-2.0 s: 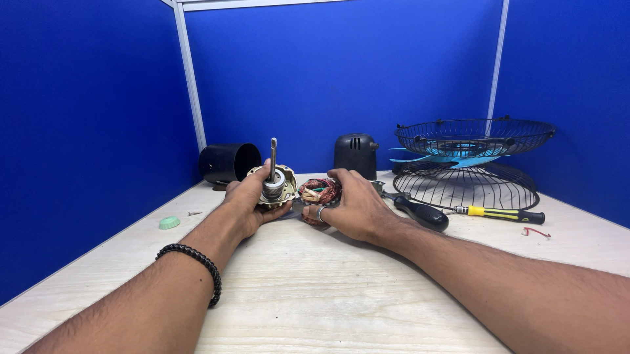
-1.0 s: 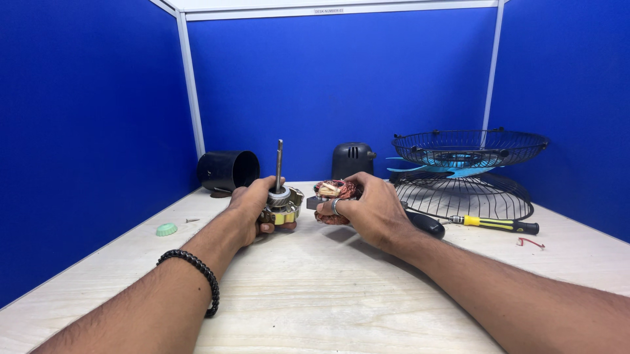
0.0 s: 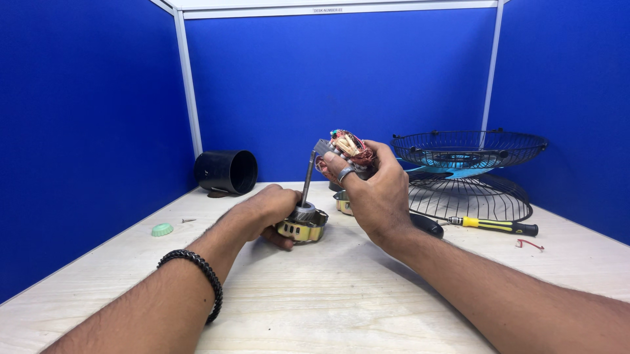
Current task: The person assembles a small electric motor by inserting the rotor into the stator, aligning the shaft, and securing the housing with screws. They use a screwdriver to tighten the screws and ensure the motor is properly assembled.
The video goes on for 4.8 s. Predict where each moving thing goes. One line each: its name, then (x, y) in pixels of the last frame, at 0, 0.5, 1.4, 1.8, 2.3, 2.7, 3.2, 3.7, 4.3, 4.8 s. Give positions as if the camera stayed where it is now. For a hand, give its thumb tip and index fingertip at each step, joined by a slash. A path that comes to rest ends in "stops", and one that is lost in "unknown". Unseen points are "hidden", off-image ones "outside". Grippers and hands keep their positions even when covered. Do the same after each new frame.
gold motor housing with rotor and shaft: (303, 224) (305, 227) (315, 229) (314, 229) (314, 229) (314, 233) stops
stator with copper windings: (345, 157) (344, 147) (325, 152) (317, 162) (315, 174) (314, 187) (314, 192) (312, 202) (313, 206) (314, 208)
left hand: (293, 201)/(300, 210) (314, 199)/(296, 209) (325, 203)/(303, 213) (318, 198)/(307, 212) (302, 202)/(302, 212) (298, 203)/(298, 209) (298, 203)/(298, 209) (292, 199)/(297, 208) stops
right hand: (330, 159)/(353, 148) (331, 151)/(352, 134) (315, 162)/(338, 132) (310, 172)/(330, 143) (307, 183)/(326, 159) (307, 198)/(326, 166) (307, 206)/(326, 174) (307, 216)/(320, 180) (310, 220)/(322, 189) (312, 221)/(323, 192)

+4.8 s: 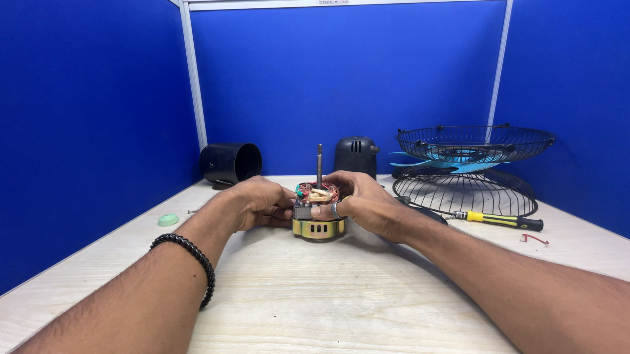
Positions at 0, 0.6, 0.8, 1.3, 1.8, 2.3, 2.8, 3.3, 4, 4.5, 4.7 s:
gold motor housing with rotor and shaft: (319, 228) (321, 229) (320, 229) (319, 230) (316, 231) (314, 230) (306, 232) stops
left hand: (296, 197)/(298, 202) (303, 179)/(300, 199) (302, 179)/(301, 200) (296, 176)/(302, 201) (304, 177)/(305, 205) (297, 177)/(300, 206) (302, 177)/(297, 209) (303, 181)/(303, 209) (300, 172)/(303, 194) (302, 180)/(303, 207) (299, 178)/(304, 200)
right hand: (316, 214)/(327, 187) (319, 221)/(321, 194) (316, 222)/(322, 195) (317, 227)/(322, 201) (317, 229)/(319, 203) (314, 228)/(324, 198) (308, 239)/(316, 203) (309, 243)/(315, 204) (315, 240)/(316, 192) (310, 239)/(319, 199) (306, 240)/(318, 199)

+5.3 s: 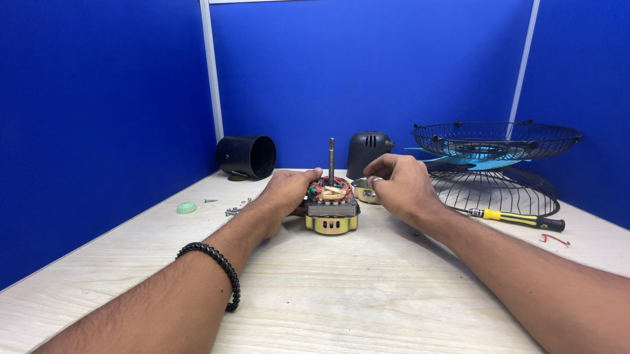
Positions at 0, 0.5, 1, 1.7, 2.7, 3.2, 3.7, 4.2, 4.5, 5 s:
silver motor end cover: (367, 191) (370, 191) (361, 161) (360, 106) (332, 139) (333, 140) (331, 140) (344, 125) (352, 122) (356, 124)
left hand: (316, 174)/(320, 196) (317, 173)/(321, 196) (316, 172)/(319, 195) (309, 136)/(322, 135) (302, 140)/(308, 155) (304, 141)/(309, 155) (300, 142)/(306, 154) (294, 136)/(319, 158) (319, 177)/(326, 182) (330, 172)/(313, 198)
right hand: (378, 182)/(371, 175) (387, 200)/(379, 191) (376, 165)/(374, 161) (383, 129)/(379, 127) (363, 145)/(357, 152) (364, 147)/(357, 154) (364, 145)/(357, 153) (374, 147)/(368, 142) (378, 145)/(375, 137) (384, 141)/(378, 139)

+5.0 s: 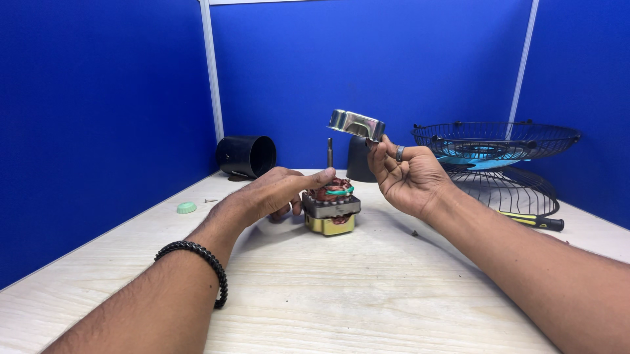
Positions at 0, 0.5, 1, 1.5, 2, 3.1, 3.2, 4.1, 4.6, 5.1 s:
silver motor end cover: (356, 125) (343, 134) (337, 141) (331, 140) (329, 140) (330, 141) (330, 141) (330, 143) (330, 144) (331, 152)
left hand: (330, 173)/(313, 199) (325, 178)/(314, 190) (318, 178)/(316, 186) (306, 167)/(314, 164) (298, 154)/(306, 143) (312, 141)/(308, 144) (312, 141)/(308, 144) (313, 142)/(310, 148) (314, 145)/(310, 150) (316, 156)/(307, 153)
right hand: (384, 142)/(378, 140) (376, 155)/(368, 142) (371, 163)/(358, 149) (365, 157)/(355, 152) (361, 156)/(354, 152) (362, 150)/(356, 155) (362, 149)/(357, 155) (363, 150)/(356, 155) (363, 152)/(358, 155) (365, 160)/(350, 148)

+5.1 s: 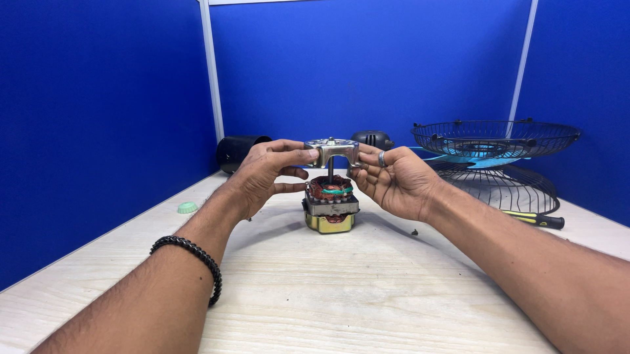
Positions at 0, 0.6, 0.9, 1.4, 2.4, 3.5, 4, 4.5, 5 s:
silver motor end cover: (331, 151) (329, 152) (329, 154) (329, 160) (328, 176) (328, 186) stops
left hand: (316, 155)/(307, 152) (313, 156)/(305, 154) (314, 157)/(304, 152) (314, 165)/(307, 156) (315, 236)/(303, 188) (315, 234)/(297, 185) (317, 237)/(307, 194) (324, 198)/(313, 178) (320, 184)/(308, 188)
right hand: (365, 159)/(350, 147) (355, 141)/(357, 153) (354, 143)/(347, 153) (356, 148)/(337, 153) (351, 168)/(336, 167) (339, 184)/(334, 174) (338, 183)/(334, 182) (340, 182)/(333, 192) (339, 183)/(335, 193)

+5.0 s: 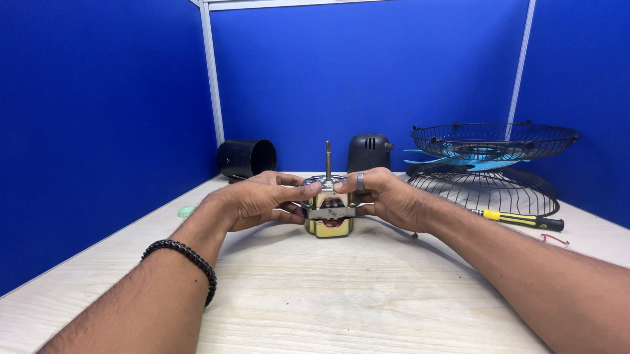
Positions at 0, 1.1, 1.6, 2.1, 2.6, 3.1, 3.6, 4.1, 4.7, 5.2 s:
gold motor housing with rotor and shaft: (329, 227) (331, 229) (330, 230) (331, 219) (325, 206) (320, 193) (314, 181) (312, 181) (311, 184) (306, 194)
stator with copper windings: (330, 211) (331, 214) (331, 218) (331, 213) (329, 219) (327, 197) (324, 175) (322, 174) (320, 175) (311, 193)
left hand: (319, 187)/(307, 191) (327, 188)/(324, 198) (324, 192)/(321, 184) (319, 196)/(317, 168) (317, 210)/(321, 165) (322, 212)/(318, 174) (329, 216)/(318, 173) (333, 216)/(317, 171) (326, 208)/(314, 170) (251, 205)/(247, 202)
right hand: (338, 185)/(334, 196) (342, 185)/(326, 187) (343, 196)/(330, 177) (340, 205)/(328, 175) (340, 194)/(330, 186) (342, 202)/(328, 179) (348, 206)/(336, 183) (356, 205)/(343, 181) (359, 203)/(338, 179) (354, 190)/(338, 177)

